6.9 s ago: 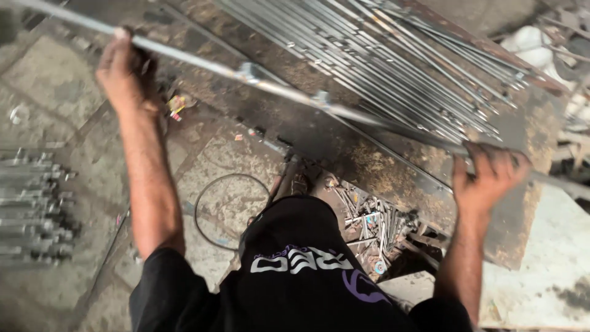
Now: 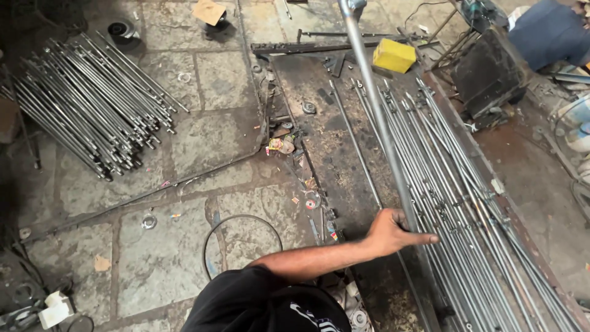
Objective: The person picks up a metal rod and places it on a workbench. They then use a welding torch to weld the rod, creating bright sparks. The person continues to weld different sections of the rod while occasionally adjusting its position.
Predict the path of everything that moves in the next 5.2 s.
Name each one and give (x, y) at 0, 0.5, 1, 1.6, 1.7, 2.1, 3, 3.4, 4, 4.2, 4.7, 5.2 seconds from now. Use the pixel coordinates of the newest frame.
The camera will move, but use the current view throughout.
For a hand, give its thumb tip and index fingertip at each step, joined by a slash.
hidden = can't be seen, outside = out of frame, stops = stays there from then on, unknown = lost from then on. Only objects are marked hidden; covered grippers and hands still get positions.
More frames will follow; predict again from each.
long steel rod with nuts: (404, 194) (413, 198) (375, 267) (457, 237) (474, 248) hidden hidden hidden hidden hidden hidden hidden
long steel rod with nuts: (373, 189) (373, 189) (373, 189) (373, 189) (373, 189) (368, 256) (352, 261) (355, 274) (342, 155) (346, 127) (357, 121) (354, 119)
left hand: (430, 241)/(421, 238) (439, 254)/(434, 246) (384, 250)/(376, 247) (439, 171)/(435, 173) (455, 168)/(453, 171) (365, 238)/(366, 236) (306, 265)/(304, 263) (316, 208)/(317, 209) (322, 113)/(325, 115) (320, 104)/(321, 106) (270, 212)/(260, 211) (259, 220)/(250, 220)

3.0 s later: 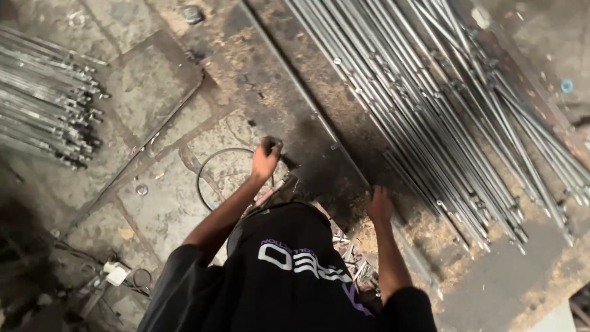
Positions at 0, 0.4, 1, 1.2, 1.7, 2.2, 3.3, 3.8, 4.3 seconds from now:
long steel rod with nuts: (325, 125) (320, 126) outside outside outside outside outside outside outside
left hand: (279, 143)/(278, 144) (285, 92)/(288, 94) outside outside (238, 110)/(230, 115) (229, 122)/(223, 127) (244, 133)/(239, 139) (245, 135)/(243, 142) (251, 139)/(248, 145)
right hand: (365, 193)/(374, 187) (359, 207)/(362, 212) (329, 96)/(337, 86) (324, 67)/(331, 57) (329, 48)/(331, 36) (328, 47)/(330, 35) (342, 62)/(354, 57) (344, 58)/(349, 57) (335, 44)/(342, 43)

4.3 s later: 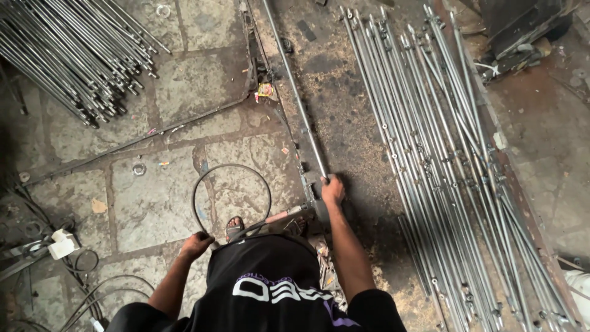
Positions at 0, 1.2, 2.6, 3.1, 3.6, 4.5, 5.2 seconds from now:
long steel rod with nuts: (301, 109) (295, 142) stops
welding torch with black cable: (281, 216) (281, 216) outside outside outside outside outside
left hand: (216, 237)/(211, 237) (200, 224)/(195, 225) (255, 290)/(259, 281) (260, 315)/(264, 307) (286, 330)/(298, 317) (294, 297)/(309, 279) (298, 290)/(312, 277)
right hand: (322, 177)/(328, 178) (285, 215)/(282, 217) outside/(306, 326) outside outside/(320, 327) (306, 299)/(297, 289) (309, 293)/(304, 283)

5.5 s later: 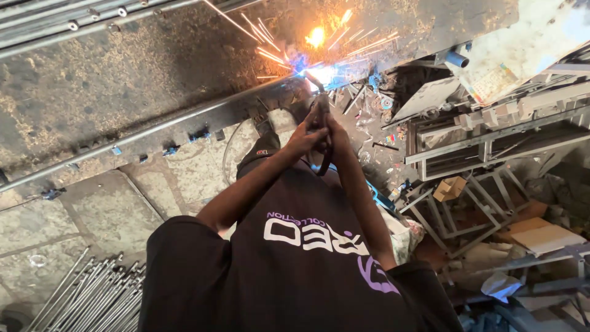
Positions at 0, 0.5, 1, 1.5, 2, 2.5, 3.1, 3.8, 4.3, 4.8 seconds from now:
welding torch with black cable: (321, 109) (322, 106) (321, 104) (324, 101) (324, 98) (324, 97) stops
left hand: (325, 130)/(317, 103) (327, 129)/(320, 103) (327, 127)/(319, 102) (328, 125)/(321, 100) (327, 123)/(319, 95) (329, 121)/(325, 98) (328, 118)/(319, 92) stops
right hand: (331, 114)/(314, 123) (331, 113)/(318, 125) (331, 112)/(316, 116) (333, 110)/(317, 117) (333, 107)/(319, 114) (333, 106)/(317, 110) (332, 102)/(315, 110) (334, 101)/(319, 111) stops

